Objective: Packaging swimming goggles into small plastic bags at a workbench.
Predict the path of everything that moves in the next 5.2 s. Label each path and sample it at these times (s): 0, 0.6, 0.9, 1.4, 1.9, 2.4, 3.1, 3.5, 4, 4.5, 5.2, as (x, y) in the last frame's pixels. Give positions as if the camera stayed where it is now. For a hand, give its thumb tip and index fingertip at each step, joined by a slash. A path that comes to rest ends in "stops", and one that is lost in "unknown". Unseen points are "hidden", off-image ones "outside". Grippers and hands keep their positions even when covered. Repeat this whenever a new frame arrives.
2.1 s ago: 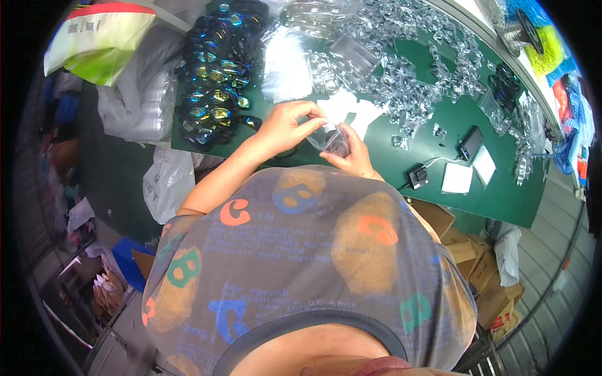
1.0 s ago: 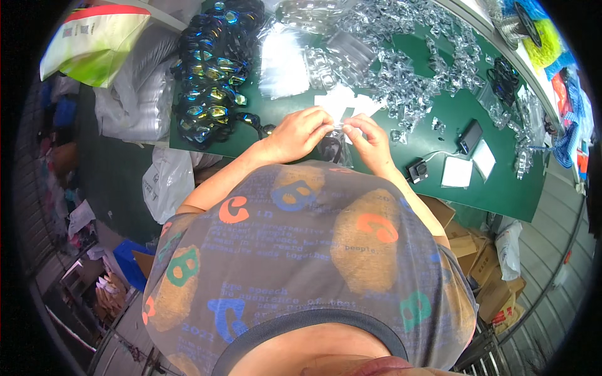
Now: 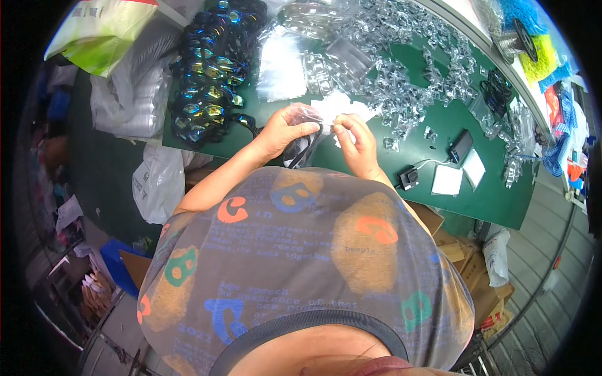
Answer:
black swimming goggles in a clear bag: (303, 143) (305, 144) (304, 146) (305, 145) (306, 146) (305, 147) (305, 146) (306, 149) (315, 123) (314, 132) (307, 142)
left hand: (314, 127)/(316, 115) (317, 128)/(317, 118) (316, 127)/(316, 118) (316, 125)/(316, 117) (316, 125)/(316, 117) (317, 129)/(318, 120) (318, 133)/(321, 121) (318, 132)/(318, 120) (305, 128)/(308, 113) (305, 126)/(304, 122) (302, 138)/(302, 132)
right hand: (335, 129)/(336, 125) (335, 130)/(336, 129) (336, 128)/(335, 129) (336, 124)/(330, 124) (330, 125)/(327, 124) (325, 125)/(323, 122) (326, 127)/(326, 125) (328, 129)/(326, 122) (332, 126)/(331, 123) (332, 128)/(330, 125) (324, 136)/(320, 133)

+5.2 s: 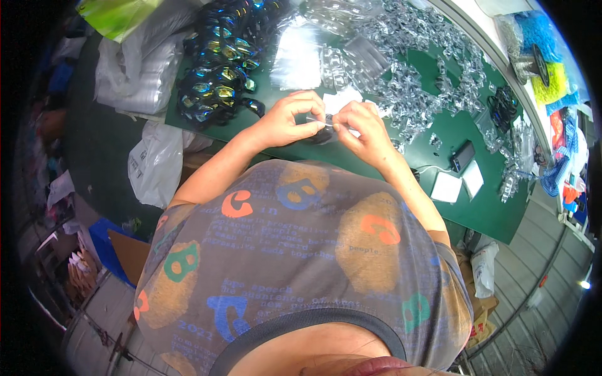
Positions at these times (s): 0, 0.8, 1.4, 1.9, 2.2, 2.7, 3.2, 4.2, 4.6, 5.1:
black swimming goggles in a clear bag: (324, 133) (321, 154) (449, 242) (401, 272) hidden hidden hidden hidden hidden hidden
black swimming goggles with mirrored lenses: (256, 108) (256, 108) (256, 108) (272, 121) (279, 114) (311, 129) (283, 132) (298, 102) (326, 105) (323, 124)
clear plastic goggle holder: hidden hidden hidden hidden hidden hidden (336, 76) (345, 84) (325, 110) (323, 123)
left hand: (319, 128)/(320, 122) (313, 153)/(312, 149) (246, 136)/(245, 135) (258, 119)/(261, 114) (264, 120)/(264, 113) (292, 116)/(304, 106) (278, 132)/(283, 130) (285, 108)/(286, 105) (320, 101)/(325, 103) (323, 122)/(324, 123)
right hand: (340, 129)/(338, 125) (337, 155)/(331, 148) (461, 257)/(460, 253) (414, 283)/(411, 282) (440, 256)/(440, 254) (326, 146)/(328, 116) (340, 75)/(348, 76) (353, 86)/(354, 87) (325, 106)/(326, 114) (337, 127)/(345, 109)

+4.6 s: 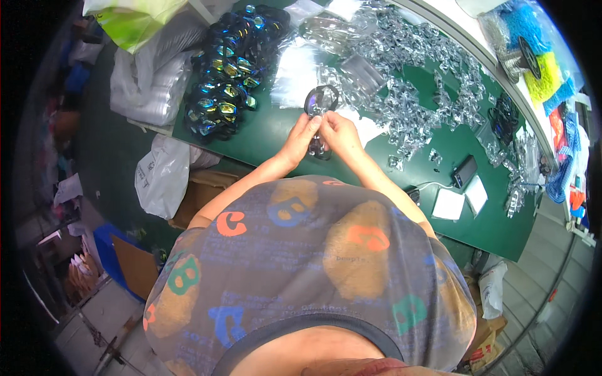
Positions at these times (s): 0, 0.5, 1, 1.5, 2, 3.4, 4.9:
black swimming goggles with mirrored lenses: (319, 120) (323, 139) (304, 129) (325, 130) (304, 133) (314, 114) (313, 131)
clear plastic goggle holder: (319, 126) (316, 138) (298, 129) (318, 130) (298, 136) hidden hidden
small clear accessory packet: (395, 163) (395, 163) (395, 160) (323, 133) (303, 141) hidden hidden
white paper insert: hidden hidden hidden hidden (334, 127) (311, 108) (309, 126)
left hand: (313, 117)/(319, 119) (315, 137)/(317, 138) (301, 126)/(297, 132) (318, 129)/(325, 134) (300, 142)/(303, 137) (312, 120)/(322, 114) (309, 147)/(310, 143)
right hand: (318, 121)/(320, 130) (329, 141)/(338, 124) (390, 163)/(398, 156) (324, 151)/(319, 133) (342, 121)/(342, 114) (353, 108)/(348, 110) (327, 107)/(323, 109)

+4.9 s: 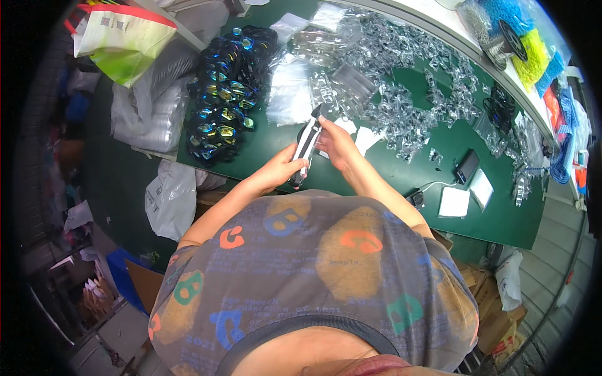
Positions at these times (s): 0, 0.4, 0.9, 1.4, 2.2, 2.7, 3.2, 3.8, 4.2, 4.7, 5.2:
black swimming goggles with mirrored lenses: (309, 146) (294, 166) (293, 174) (313, 154) (337, 161) (333, 162) (334, 175) (332, 133) (358, 118) (371, 128) (384, 131)
white paper insert: (306, 141) (299, 161) (294, 174) (320, 150) (345, 165) (339, 162) (340, 176) hidden hidden hidden hidden
small clear plastic bag: hidden hidden hidden hidden hidden hidden (279, 133) (311, 153) (320, 161) (324, 155) (327, 151)
thin stack of clear plastic bags: hidden hidden hidden (293, 101) (289, 104) (279, 123) stops
left hand: (308, 161)/(309, 157) (297, 168)/(307, 168) (298, 166)/(306, 172) (298, 146)/(307, 151) (285, 134)/(279, 120) (278, 151)/(273, 141) (272, 127)/(267, 126) (302, 149)/(297, 148) (301, 162)/(304, 158) (301, 150)/(302, 150) (309, 144)/(310, 140)
right hand: (321, 120)/(318, 122) (319, 151)/(309, 142) (319, 164)/(302, 148) (315, 169)/(319, 159) (336, 172)/(343, 172) (332, 175)/(342, 172) (331, 188)/(340, 184) (325, 147)/(325, 139) (345, 131)/(348, 124) (358, 136)/(360, 131) (356, 148)/(361, 137)

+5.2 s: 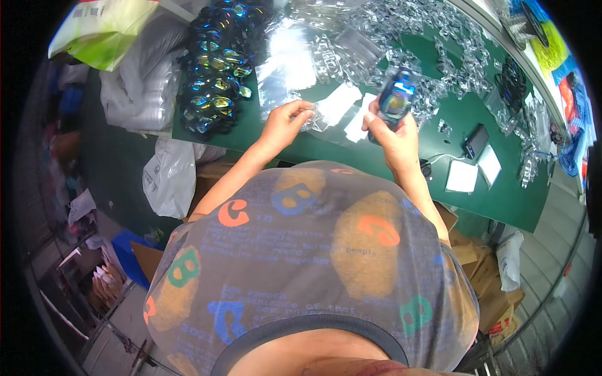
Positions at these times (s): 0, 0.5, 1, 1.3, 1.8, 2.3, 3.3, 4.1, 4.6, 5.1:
black swimming goggles with mirrored lenses: (396, 102) (351, 103) (344, 111) (352, 107) (338, 129) (346, 122) (327, 129) (333, 115) (333, 122) (333, 114)
small clear plastic bag: (331, 120) (330, 130) (328, 138) (329, 117) (330, 118) (339, 100) (323, 116) (332, 111) stops
left hand: (311, 113)/(313, 108) (326, 123)/(320, 122) (322, 120)/(318, 116) (316, 116)/(314, 111) (325, 107)/(328, 99) (331, 118)/(331, 114) (326, 107)/(331, 110) (325, 122)/(324, 114) (325, 127)/(325, 125) (338, 137)/(335, 133)
right hand: (365, 119)/(370, 107) (334, 117)/(337, 111) (333, 129)/(336, 114) (337, 126)/(341, 116) (341, 145)/(351, 129) (349, 112)/(336, 124) (333, 134)/(322, 128) (336, 136)/(337, 119) (340, 138)/(340, 125) (340, 125)/(343, 127)

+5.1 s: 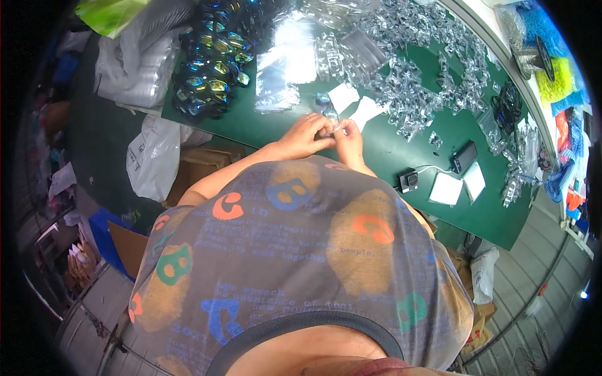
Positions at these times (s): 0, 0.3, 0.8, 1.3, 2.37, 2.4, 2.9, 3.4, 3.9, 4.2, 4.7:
black swimming goggles with mirrored lenses: (327, 113) (325, 115) (329, 148) (324, 146) (323, 142) (322, 141) (324, 143) (333, 150) (335, 149) (332, 145) (326, 143)
small clear plastic bag: (327, 113) (325, 115) (328, 146) (324, 146) (323, 140) (322, 139) (325, 143) (333, 146) (335, 146) (331, 139) (325, 135)
left hand: (330, 136)/(328, 131) (325, 135)/(320, 131) (324, 143)/(316, 135) (334, 137)/(333, 128) (313, 129)/(313, 120) (312, 130)/(312, 123) (323, 153)/(328, 141) (329, 141)/(328, 138) (331, 138)/(327, 133) (320, 142)/(303, 130) (320, 131)/(324, 99)
right hand: (333, 124)/(336, 126) (338, 136)/(342, 131) (342, 123)/(323, 134) (343, 125)/(323, 135) (345, 123)/(326, 130) (344, 123)/(326, 130) (341, 122)/(321, 127) (349, 136)/(342, 133) (345, 135)/(344, 132) (346, 135)/(340, 135) (345, 129)/(342, 126)

